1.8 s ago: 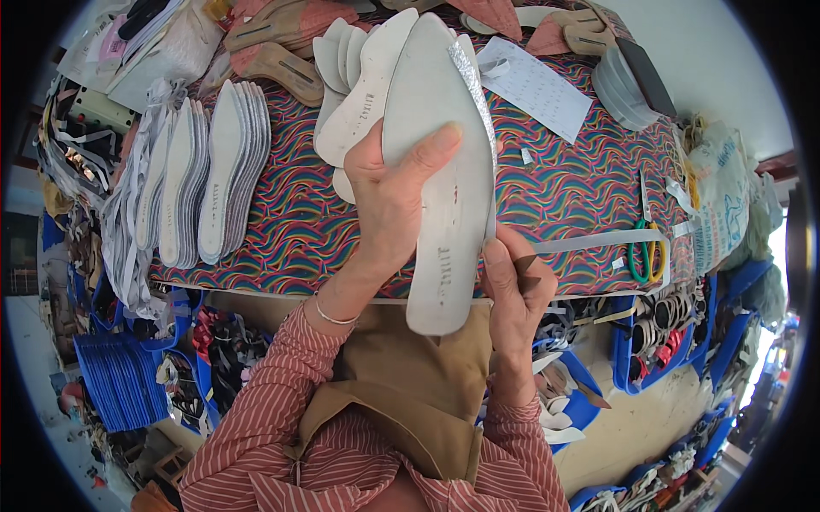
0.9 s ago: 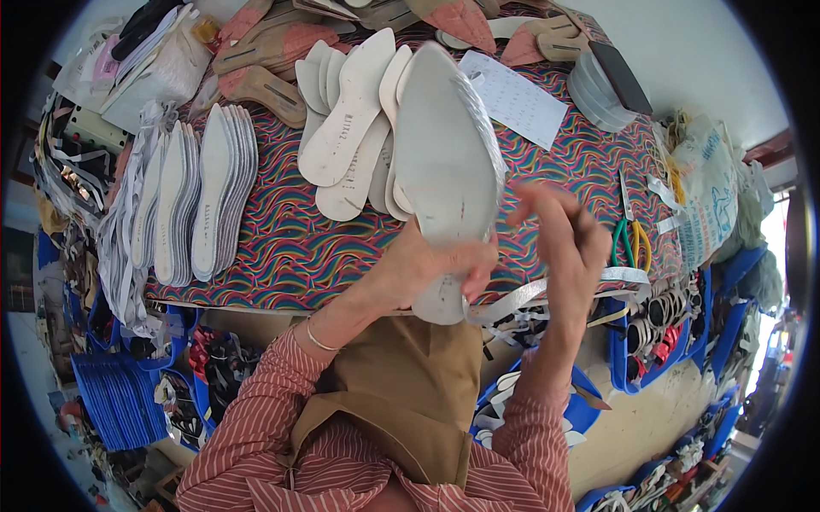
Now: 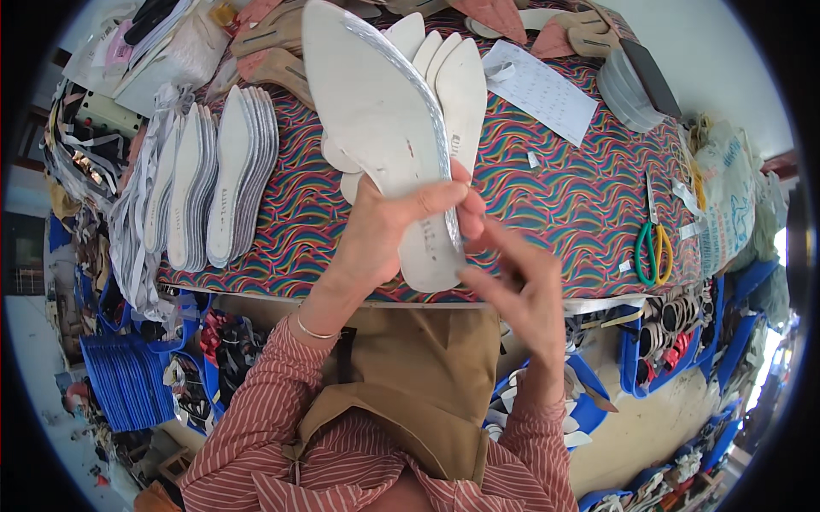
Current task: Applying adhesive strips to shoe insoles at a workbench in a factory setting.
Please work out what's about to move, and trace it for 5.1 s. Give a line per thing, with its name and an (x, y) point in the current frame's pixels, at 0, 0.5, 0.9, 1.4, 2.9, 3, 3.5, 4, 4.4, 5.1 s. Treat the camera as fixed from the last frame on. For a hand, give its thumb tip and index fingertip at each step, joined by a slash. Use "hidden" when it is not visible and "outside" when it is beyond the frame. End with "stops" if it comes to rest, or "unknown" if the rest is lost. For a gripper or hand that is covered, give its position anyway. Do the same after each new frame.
white pointed insole: (395, 143) (362, 172) (415, 218) (418, 262) (446, 274) (451, 268) (406, 219) (396, 211) (419, 189) (381, 176)
silver edging strip: (455, 230) (477, 262) (529, 249) (493, 289) (469, 284) (476, 281) (485, 276) (492, 304) (516, 326) (589, 224)
red-handled thread snips: hidden hidden hidden hidden (510, 304) (516, 301) (561, 295) (551, 335) (564, 296) (725, 202)
left hand: (463, 196)/(466, 180) (390, 180)/(408, 157) (431, 346)/(454, 309) (403, 277)/(424, 261) (454, 215)/(491, 204) (480, 230)/(507, 212) (447, 241)/(466, 218) (423, 210)/(433, 175) (455, 257)/(494, 181) (428, 210)/(418, 141)
right hand: (481, 267)/(476, 237) (477, 299)/(475, 274) (527, 268)/(522, 249) (510, 297)/(502, 282) (467, 301)/(470, 302) (474, 289)/(476, 292) (513, 294)/(514, 285) (503, 325)/(508, 319) (511, 301)/(515, 288) (704, 200)/(706, 188)

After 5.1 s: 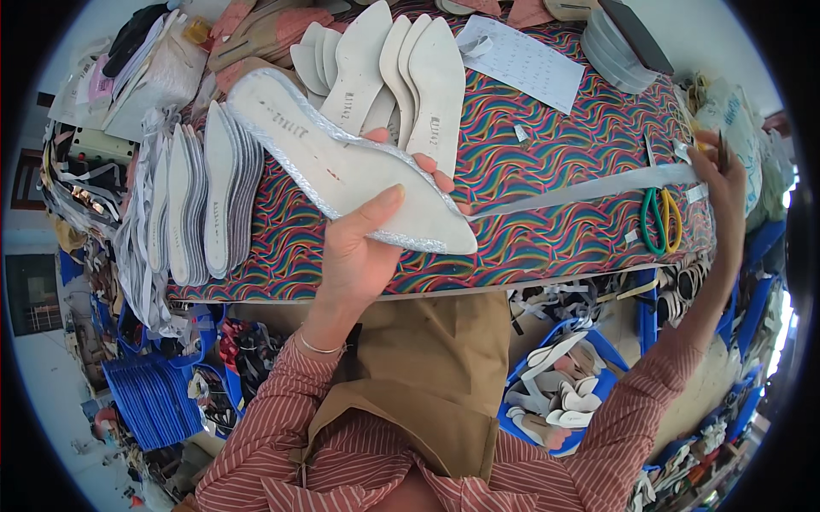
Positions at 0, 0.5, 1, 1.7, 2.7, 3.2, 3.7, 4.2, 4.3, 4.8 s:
white pointed insole: (348, 173) (362, 189) (364, 185) (400, 181) (433, 212) (451, 247) (447, 243) (441, 243) (440, 242) (373, 298)
silver edging strip: (583, 191) (552, 182) (552, 183) (559, 182) (558, 178) (574, 170) stops
red-handled thread snips: (721, 154) (469, 277) (481, 250) (498, 209) (536, 224) (531, 177) (532, 163) (534, 151) (531, 152) (490, 178)
left hand: (399, 200)/(382, 132) (400, 208)/(387, 149) (412, 225)/(402, 159) (416, 185)/(423, 172) (456, 228)/(461, 228) (471, 267)/(471, 272) (473, 244)/(491, 256) (435, 199)/(487, 225) (445, 209)/(490, 230) (351, 266)/(383, 237)
right hand: (698, 153)/(699, 141) (476, 247)/(460, 242) (500, 229)/(486, 224) (449, 219)/(446, 226) (511, 220)/(500, 240) (490, 166)/(499, 185) (501, 135)/(493, 145) (495, 139)/(491, 151) (491, 139)/(490, 152) (464, 162)/(455, 172)

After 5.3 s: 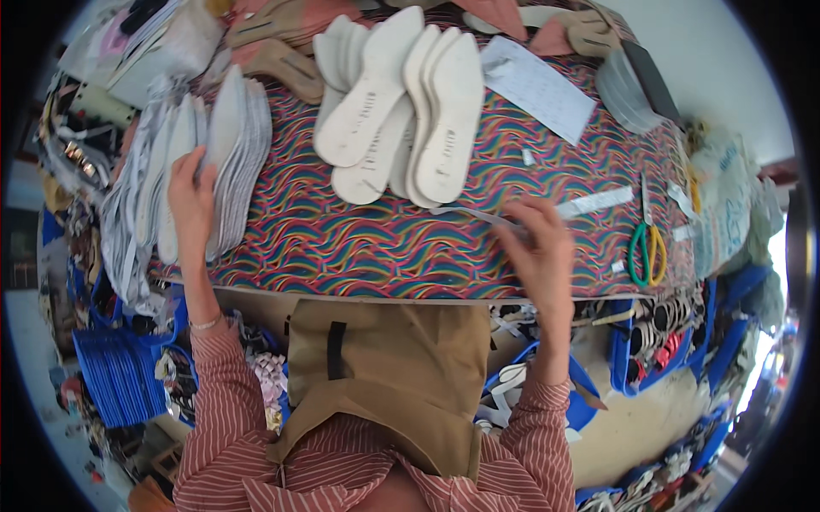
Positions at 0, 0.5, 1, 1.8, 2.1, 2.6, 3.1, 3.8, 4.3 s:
white pointed insole: (224, 134) (218, 157) stops
silver edging strip: (564, 210) (588, 300) (502, 315) hidden hidden hidden hidden hidden hidden
large tied bundle of silver strips: (127, 205) (127, 205) (127, 205) (127, 205) (127, 205) (144, 204) (147, 182) (73, 283) (93, 322)
left hand: (208, 166)/(206, 153) (312, 220)/(322, 208) (389, 329)/(402, 320) (290, 227)/(292, 211) (141, 193)/(143, 181) (179, 100)/(162, 104) (123, 122)/(119, 129) (37, 292)/(35, 275) (47, 310)/(45, 292)
right hand: (510, 227)/(509, 213) (571, 345)/(575, 335) (504, 319)/(504, 320) (498, 311)/(496, 317) (494, 302)/(494, 311) (515, 317)/(520, 320) (474, 317)/(479, 314) (119, 293)/(115, 295) (68, 306)/(54, 292)

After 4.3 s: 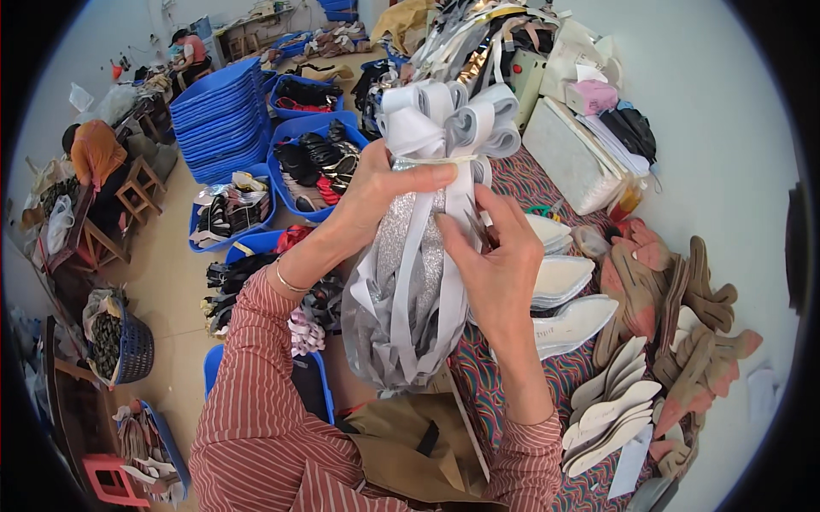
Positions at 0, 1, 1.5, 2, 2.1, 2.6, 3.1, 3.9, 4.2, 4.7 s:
red-handled thread snips: (487, 230) hidden hidden hidden hidden hidden hidden outside outside outside
large tied bundle of silver strips: (416, 243) (394, 239) (359, 274) (348, 238) (359, 214) (453, 97) (485, 169) (564, 277) stops
small bunch of silver strips: (480, 134) (533, 438) outside outside outside hidden outside outside outside outside
left hand: (447, 179)/(451, 156) (397, 144)/(390, 133) (298, 118)/(311, 115) (308, 30)/(330, 29) (291, 25)/(314, 21) (516, 56)/(502, 25) (547, 209)/(560, 195) outside outside outside
right hand: (456, 225)/(467, 193) (575, 443)/(577, 435) outside unknown

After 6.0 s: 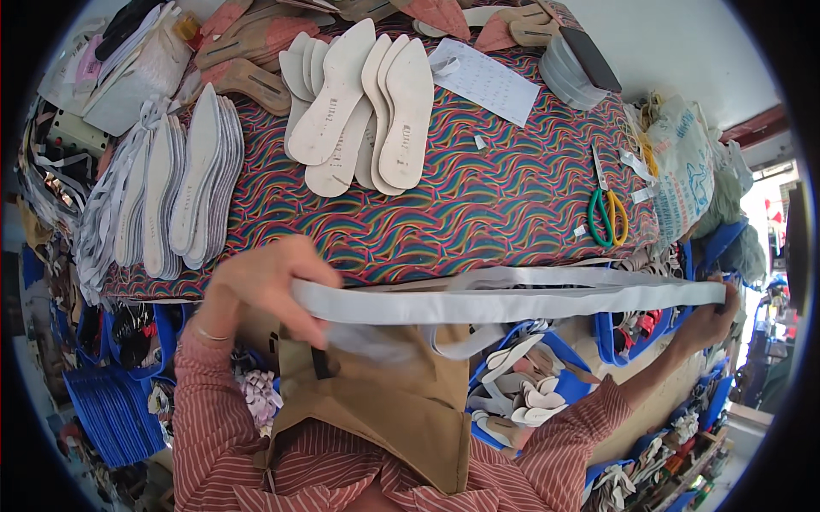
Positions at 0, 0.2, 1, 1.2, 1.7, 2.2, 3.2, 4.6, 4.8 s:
red-handled thread snips: hidden hidden hidden hidden hidden (343, 259) (473, 214) (494, 210) (494, 210)
small bunch of silver strips: (506, 300) (456, 307) (175, 327) (186, 335) (260, 312) (291, 276) (405, 227) (415, 224) (408, 222)
left hand: (317, 348)/(320, 327) (246, 336)/(247, 312) (154, 326)/(162, 300) (161, 336)/(170, 306) (226, 287)/(243, 266) (270, 278)/(285, 265) (406, 245)/(423, 240) (414, 228)/(417, 218) (401, 217)/(405, 214)
right hand: (716, 289)/(719, 282) (684, 312)/(690, 298) (235, 319)/(213, 288) (238, 319)/(226, 313) (292, 308)/(275, 292) (297, 286)/(286, 272) (447, 218)/(449, 194) (431, 223)/(436, 219) (425, 233)/(429, 225)

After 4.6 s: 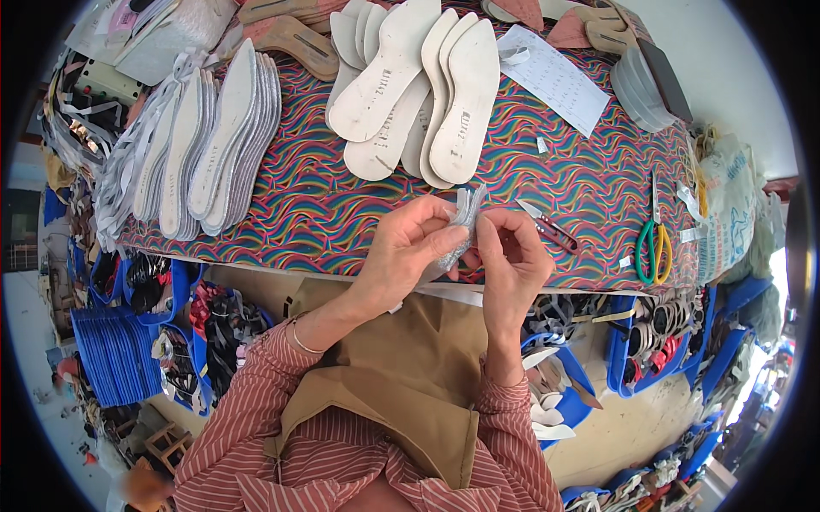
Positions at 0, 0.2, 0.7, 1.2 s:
left hand: (461, 233)/(466, 221) (447, 218)/(451, 214) (438, 219)/(453, 206) (442, 229)/(455, 212)
right hand: (479, 229)/(485, 226) (470, 240)/(478, 232) (455, 248)/(461, 237) (468, 233)/(473, 232)

